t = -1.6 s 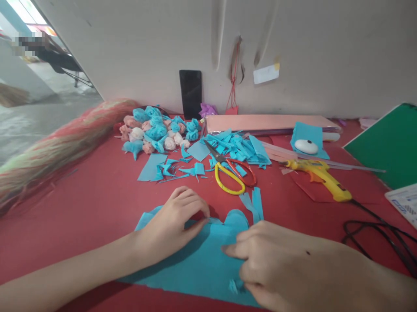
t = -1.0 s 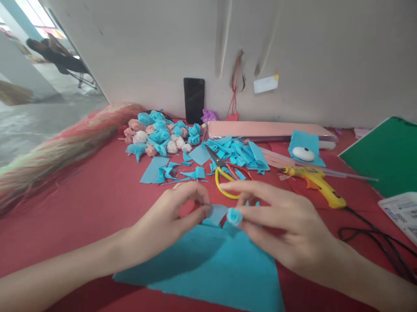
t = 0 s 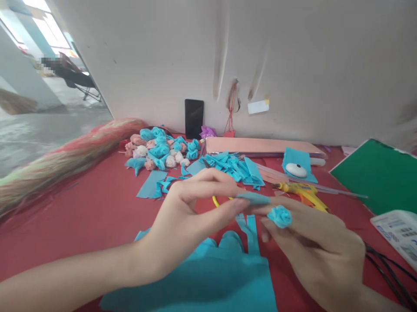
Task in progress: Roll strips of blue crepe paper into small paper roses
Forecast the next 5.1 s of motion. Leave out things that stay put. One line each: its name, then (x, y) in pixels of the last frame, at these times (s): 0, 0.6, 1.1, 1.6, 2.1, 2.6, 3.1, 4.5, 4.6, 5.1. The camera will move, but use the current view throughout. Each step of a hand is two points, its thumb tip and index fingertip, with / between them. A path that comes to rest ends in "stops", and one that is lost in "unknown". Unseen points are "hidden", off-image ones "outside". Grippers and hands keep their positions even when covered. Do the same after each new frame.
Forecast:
small blue crepe paper rose: (280, 217) (276, 233) (266, 222) (261, 222) (257, 219) (250, 202) (259, 200) (250, 209) stops
blue crepe paper petal: (254, 199) (269, 215) (262, 209) (258, 213) (257, 210) (252, 199) (251, 204) (251, 214) stops
left hand: (247, 203)/(261, 206) (250, 230)/(291, 227) (257, 225)/(280, 223) (253, 221)/(268, 225) (250, 223)/(266, 226) (252, 210)/(250, 223) (249, 210)/(260, 222) (247, 215)/(249, 224) stops
right hand: (262, 214)/(253, 231) (263, 223)/(251, 243) (262, 215)/(249, 238) (259, 213)/(247, 206) (252, 215)/(251, 230) (244, 213)/(240, 221) (252, 211)/(245, 215) (240, 226)/(235, 229) (242, 221)/(232, 225) (241, 219)/(236, 224)

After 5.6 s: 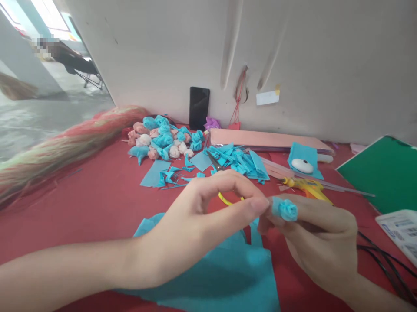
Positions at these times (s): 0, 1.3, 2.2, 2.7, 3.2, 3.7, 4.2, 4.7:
small blue crepe paper rose: (287, 210) (283, 225) (275, 215) (267, 223) (271, 215) (269, 214) (266, 215) (264, 215)
blue crepe paper petal: (277, 207) (272, 223) (268, 220) hidden hidden hidden hidden hidden
left hand: (269, 198)/(272, 228) (274, 218)/(266, 235) (272, 227)/(256, 211) (271, 240)/(263, 218) (257, 204)/(253, 215) (244, 198)/(247, 218) (243, 206)/(236, 228) (241, 202)/(236, 228)
right hand: (259, 211)/(258, 206) (252, 227)/(257, 238) (251, 239)/(258, 229) (243, 231)/(254, 266) (248, 230)/(255, 252) (248, 227)/(254, 254) (247, 231)/(251, 254) (244, 228)/(250, 249)

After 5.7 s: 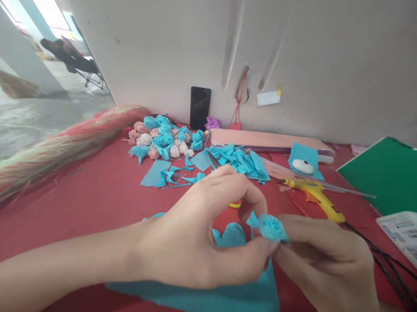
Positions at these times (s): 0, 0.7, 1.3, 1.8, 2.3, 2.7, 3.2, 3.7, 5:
small blue crepe paper rose: (271, 227) (293, 244) (282, 247) (263, 236) (247, 230) (239, 218) (238, 216) (239, 213) (247, 247)
left hand: (261, 239)/(260, 233) (271, 243)/(271, 243) (285, 255)/(277, 255) (254, 236)/(269, 238) (236, 237)/(256, 236) (239, 226)/(250, 224) (239, 223)/(253, 222) (234, 217)/(247, 218) (243, 221)/(248, 236)
right hand: (266, 235)/(271, 274) (230, 230)/(224, 235) (262, 238)/(261, 258) (275, 232)/(266, 249) (245, 226)/(235, 229) (279, 225)/(248, 241) (280, 227)/(241, 225) (261, 219)/(244, 226) (264, 224)/(230, 227)

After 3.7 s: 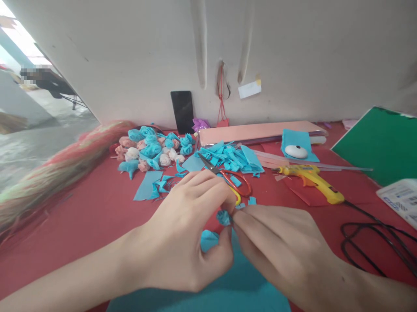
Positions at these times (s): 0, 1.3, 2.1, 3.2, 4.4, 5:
small blue crepe paper rose: (223, 218) (229, 255) (223, 258) (239, 217) (239, 231) (233, 280)
left hand: (220, 222)/(231, 222) (224, 227)/(227, 244) (221, 236)/(221, 249) (242, 236)/(240, 224) (240, 236)/(236, 231) (238, 268)/(226, 275)
right hand: (243, 221)/(233, 228) (241, 228)/(217, 233) (239, 232)/(225, 240) (244, 226)/(250, 270) (256, 223)/(237, 243) (247, 246)/(221, 246)

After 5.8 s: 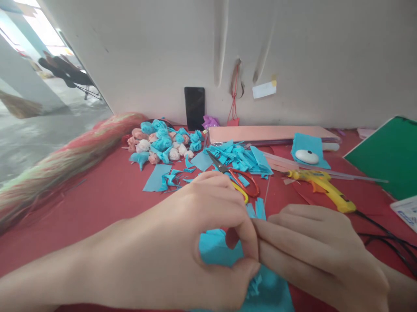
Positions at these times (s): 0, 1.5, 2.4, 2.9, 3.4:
small blue crepe paper rose: (254, 284) (255, 293) (247, 288) (244, 285) hidden
left hand: (242, 256)/(249, 271) (258, 266)/(256, 274) (247, 273)/(249, 277) (243, 265)/(240, 273) (237, 248)/(241, 267)

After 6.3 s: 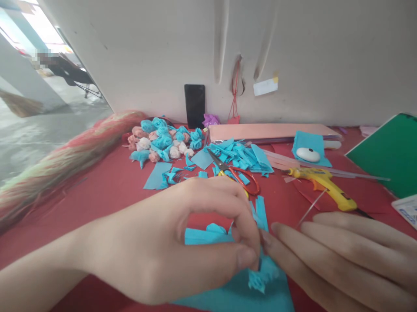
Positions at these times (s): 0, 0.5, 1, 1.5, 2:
small blue crepe paper rose: (259, 279) (254, 276) (258, 240) (261, 212) (260, 209)
left hand: (244, 250)/(255, 270) (250, 260)/(253, 278) (231, 243)/(249, 263) (259, 232)/(274, 217) (259, 216)/(280, 219)

